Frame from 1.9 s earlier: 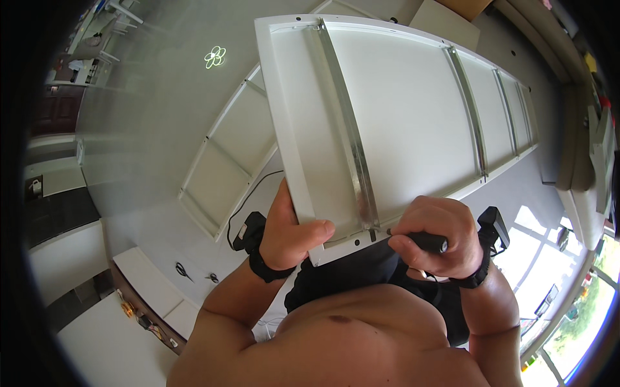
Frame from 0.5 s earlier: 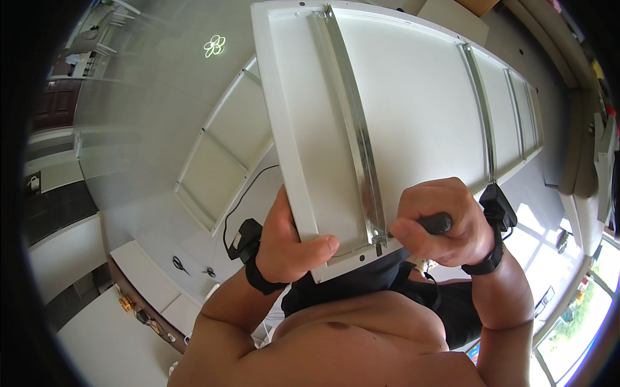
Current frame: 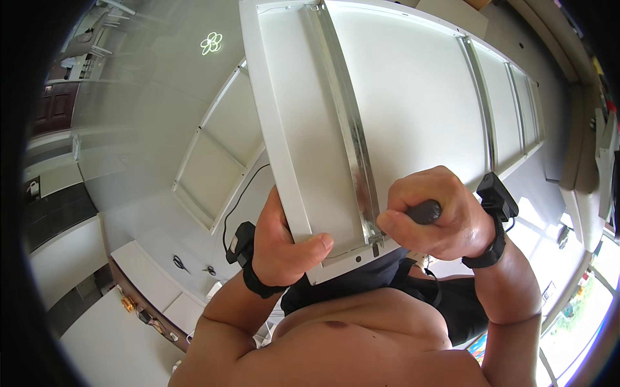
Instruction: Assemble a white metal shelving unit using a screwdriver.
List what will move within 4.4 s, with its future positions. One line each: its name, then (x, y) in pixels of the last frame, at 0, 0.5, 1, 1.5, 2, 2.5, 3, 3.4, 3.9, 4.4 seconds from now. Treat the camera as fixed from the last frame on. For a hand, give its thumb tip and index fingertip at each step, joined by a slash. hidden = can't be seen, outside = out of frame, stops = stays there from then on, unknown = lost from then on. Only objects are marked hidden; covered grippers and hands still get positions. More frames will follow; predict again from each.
long white metal panel with crossbars: (486, 108) (487, 108) (504, 111) (467, 114) (446, 121) (451, 121) (448, 119) (449, 118) (447, 116) (442, 119)
black-handled screwdriver: (413, 216) (410, 211) (500, 222) (523, 239) (460, 236) (458, 230) (457, 226) (459, 227) (460, 222) (454, 220)
left hand: (324, 235)/(316, 175) (324, 234)/(316, 176) (318, 227)/(305, 166) (157, 237)/(158, 182) (118, 256)/(121, 191) (117, 258)/(122, 188) (116, 257)/(120, 188) (116, 256)/(122, 186) (114, 253)/(119, 184) (112, 249)/(111, 188)
right hand: (389, 215)/(409, 223) (390, 216)/(408, 221) (528, 215)/(506, 214) (530, 230)/(517, 232) (460, 228)/(457, 229) (450, 224)/(454, 221) (451, 220)/(453, 216) (450, 220)/(453, 219) (445, 216)/(452, 221) (438, 212)/(445, 218)

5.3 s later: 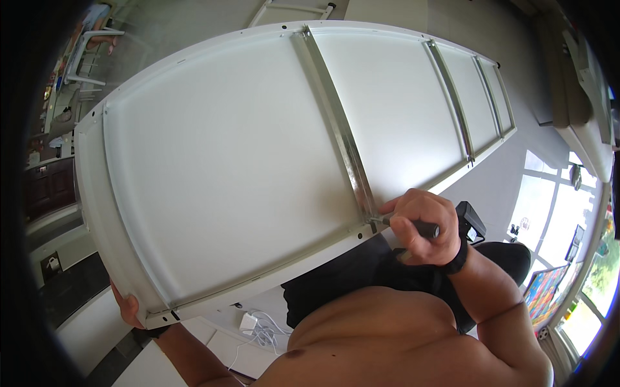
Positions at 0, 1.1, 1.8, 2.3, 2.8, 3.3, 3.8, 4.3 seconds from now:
long white metal panel with crossbars: (389, 114) (392, 118) (394, 115) (393, 124) stops
black-handled screwdriver: (407, 225) (394, 188) (396, 190) (419, 191) (385, 194) (386, 192) (382, 193) (387, 196)
right hand: (393, 219)/(401, 222) (372, 188)/(381, 196) (377, 196)/(387, 201) (395, 206)/(405, 193) (372, 205)/(380, 195) stops

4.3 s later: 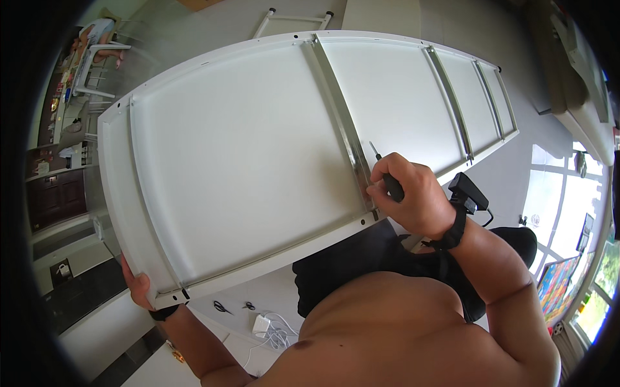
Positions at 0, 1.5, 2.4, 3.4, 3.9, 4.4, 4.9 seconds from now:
long white metal panel with crossbars: (390, 116) (393, 117) (396, 114) (398, 113) (394, 114) (401, 113) (403, 113)
left hand: (141, 274)/(132, 234) (144, 274)/(134, 236) (142, 280)/(131, 243) (140, 280)/(132, 248) (143, 279)/(135, 248) (141, 285)/(133, 251) (140, 286)/(133, 254)
right hand: (377, 188)/(382, 175) (377, 191)/(380, 179) (381, 191)/(385, 180) (385, 194)/(382, 185) (384, 198)/(380, 188) stops

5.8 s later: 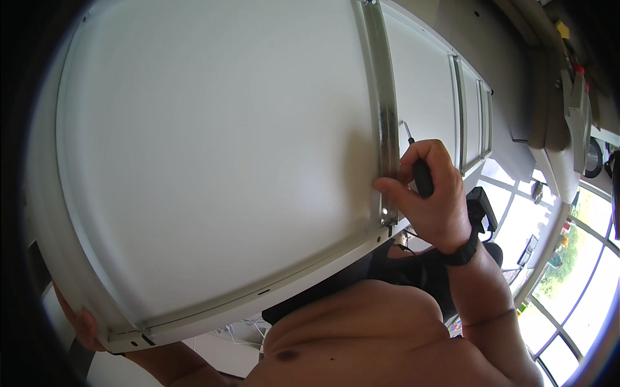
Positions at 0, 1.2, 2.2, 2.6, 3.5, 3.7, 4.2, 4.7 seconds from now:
long white metal panel with crossbars: (422, 114) (420, 116) (418, 107) (448, 112) (442, 92) (439, 87) (428, 80) (412, 76)
black-handled screwdriver: (417, 162) (407, 183) (456, 182) (437, 183) (434, 176) (427, 170) (421, 162) (491, 184)
left hand: (77, 305)/(59, 258) (75, 303)/(61, 254) (61, 286)/(49, 221) (53, 273)/(40, 209) (331, 309)/(256, 155) (399, 251)/(316, 122) (280, 153)/(293, 107) (245, 127)/(264, 109)
right hand: (385, 182)/(411, 162) (397, 190)/(404, 185) (417, 216)/(448, 189) (425, 195)/(434, 194) (434, 191)/(438, 186) (428, 184)/(431, 180) (421, 181)/(427, 171) (490, 174)/(492, 176)

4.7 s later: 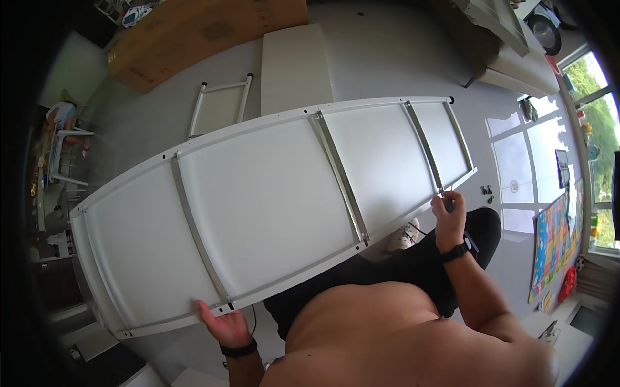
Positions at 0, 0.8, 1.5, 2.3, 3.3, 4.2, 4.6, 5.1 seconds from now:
long white metal panel with crossbars: (269, 198) (291, 212) (304, 218) stops
black-handled screwdriver: (448, 201) (513, 262) (459, 339) (397, 311) stops
left hand: (195, 299)/(202, 281) (203, 273)/(211, 258) (195, 265)/(205, 247) (196, 274)/(205, 255) (197, 275)/(207, 258) (196, 278)/(206, 263) stops
right hand: (439, 193)/(444, 192) (503, 263)/(508, 260) (452, 342)/(450, 325) (392, 306)/(398, 306) (389, 309)/(394, 310) (393, 305)/(398, 307) stops

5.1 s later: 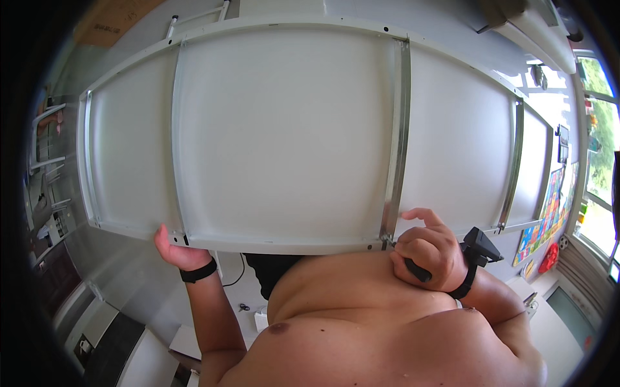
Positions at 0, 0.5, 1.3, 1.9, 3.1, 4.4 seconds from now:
long white metal panel with crossbars: (288, 134) (285, 132) (288, 133) (290, 135) (300, 130) (250, 138)
black-handled screwdriver: (408, 260) (414, 262) (413, 252) (418, 232) (523, 248) (492, 254)
right hand: (398, 248)/(406, 251) (404, 248)/(414, 250) (402, 242)/(414, 244) (404, 233)/(411, 230) (510, 241)/(512, 246) (488, 245)/(493, 249)

